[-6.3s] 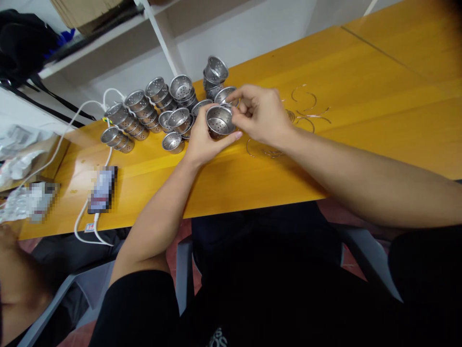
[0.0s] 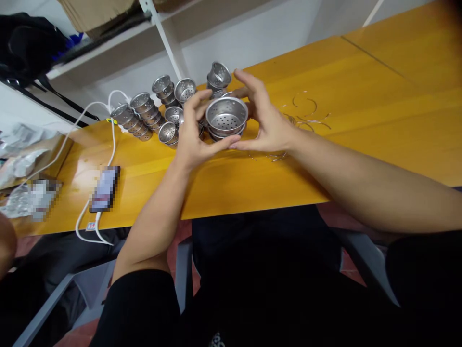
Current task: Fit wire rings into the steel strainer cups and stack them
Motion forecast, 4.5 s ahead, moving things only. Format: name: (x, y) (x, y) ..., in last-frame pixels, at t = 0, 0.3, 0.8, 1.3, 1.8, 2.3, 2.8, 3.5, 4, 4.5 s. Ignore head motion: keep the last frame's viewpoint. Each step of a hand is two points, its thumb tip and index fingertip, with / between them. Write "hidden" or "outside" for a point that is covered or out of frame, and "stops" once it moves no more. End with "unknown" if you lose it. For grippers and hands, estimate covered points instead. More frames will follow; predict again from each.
short stack of steel strainer cups: (227, 118) (233, 115) (244, 89) (263, 99) stops
perforated steel strainer cup: (224, 133) (223, 132) (219, 131) (219, 126) (217, 125) (217, 125) (218, 125) (214, 124) (211, 116) (213, 120)
left hand: (231, 153)/(203, 91) (227, 150)/(213, 97) (226, 152)/(222, 112) (228, 149)/(219, 112) (228, 146)/(218, 107) (228, 147)/(218, 109) (229, 147)/(219, 110) (227, 145)/(216, 106) (219, 140)/(206, 101) (224, 140)/(210, 104)
right hand: (227, 155)/(219, 95) (229, 147)/(227, 124) (236, 107)/(248, 102) (257, 111)/(262, 106) (288, 103)/(299, 105) (290, 119)/(296, 117) (285, 121)/(294, 118) (275, 120)/(283, 118) (281, 121)/(291, 116) unknown

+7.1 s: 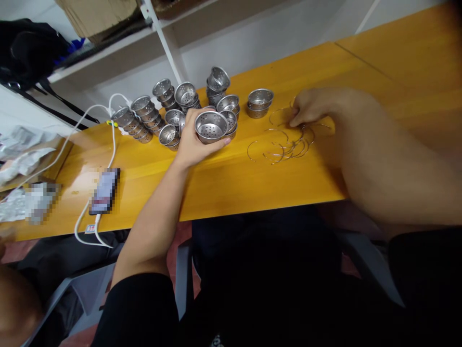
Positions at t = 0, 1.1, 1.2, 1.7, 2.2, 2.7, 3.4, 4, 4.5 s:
thin wire ring: hidden (282, 100) (284, 99) (282, 96) (260, 92) (245, 97) (228, 111) (224, 117) (221, 116)
left hand: (225, 146)/(212, 112) (219, 144)/(206, 108) (218, 143)/(205, 108) (218, 144)/(205, 108) (219, 141)/(202, 108) (218, 140)/(195, 109) (219, 143)/(204, 108) (225, 147)/(213, 112) (232, 150)/(217, 112)

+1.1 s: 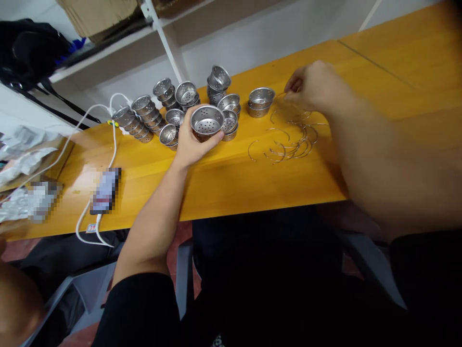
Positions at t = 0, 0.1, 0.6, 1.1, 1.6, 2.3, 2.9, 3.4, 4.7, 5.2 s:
perforated steel strainer cup: (207, 121) (206, 121) (207, 121) (207, 122) (205, 121) (210, 121) (217, 127) (219, 128) (214, 128) (215, 127)
thin wire ring: (284, 98) (286, 97) (284, 94) (262, 91) (246, 96) (229, 111) (224, 116) (222, 115) (232, 105) (233, 105)
left hand: (219, 143)/(206, 107) (219, 143)/(206, 107) (219, 143)/(206, 107) (220, 141)/(202, 107) (218, 140)/(196, 108) (220, 143)/(204, 107) (225, 147)/(213, 111) (233, 150)/(217, 111) (228, 149)/(214, 114) (228, 146)/(215, 112)
right hand: (288, 96)/(284, 94) (290, 95)/(287, 91) (288, 90)/(283, 89) (266, 94)/(262, 94) (252, 101)/(251, 100) (224, 119)/(225, 113) (219, 121)/(224, 119) (218, 121)/(223, 118) (224, 111)/(238, 110) (227, 109)/(237, 111)

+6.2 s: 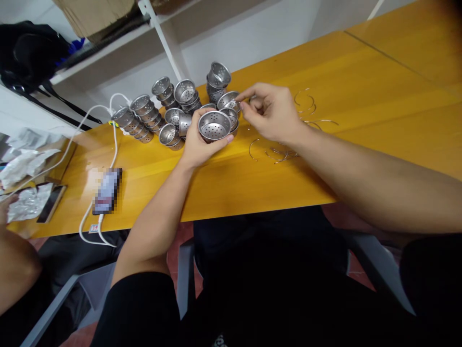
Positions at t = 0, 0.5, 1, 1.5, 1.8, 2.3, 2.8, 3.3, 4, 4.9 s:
perforated steel strainer cup: (214, 126) (215, 125) (216, 125) (221, 128) (223, 129) (223, 132) (221, 131) (220, 130) (217, 127) (184, 112)
thin wire ring: (232, 103) (232, 103) (229, 107) (224, 116) (225, 115) (226, 122) (225, 128) (223, 127) (222, 118) hidden
left hand: (228, 146)/(215, 112) (227, 146)/(214, 113) (229, 145)/(212, 111) (234, 148)/(220, 112) (237, 150)/(220, 112) (234, 152)/(221, 114) (233, 151)/(221, 115) (234, 147)/(222, 116) (229, 145)/(215, 112) (202, 128)/(181, 96)
right hand: (225, 110)/(238, 109) (223, 110)/(237, 107) (221, 115)/(235, 113) (217, 124)/(232, 120) (217, 126)/(227, 117) (220, 131)/(229, 125) (226, 142)/(234, 128) (218, 145)/(234, 128) (223, 129)/(227, 121) (239, 99)/(239, 89)

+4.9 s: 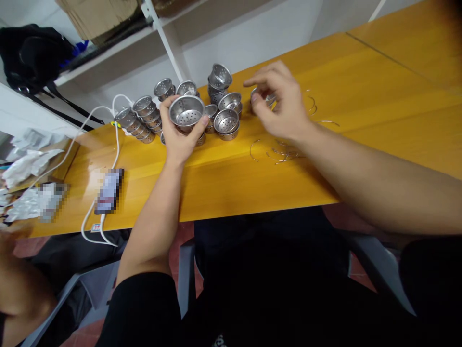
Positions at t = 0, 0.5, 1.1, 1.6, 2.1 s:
perforated steel strainer cup: (186, 113) (218, 118) (270, 74) (272, 69) (272, 65)
left hand: (204, 129)/(183, 97) (218, 139)/(208, 102) (215, 129)/(207, 103) (206, 126)/(205, 102) (186, 116)/(181, 100)
right hand: (241, 101)/(240, 91) (225, 135)/(226, 122) (272, 90)/(271, 82) (271, 86)/(273, 76) (271, 86)/(271, 76)

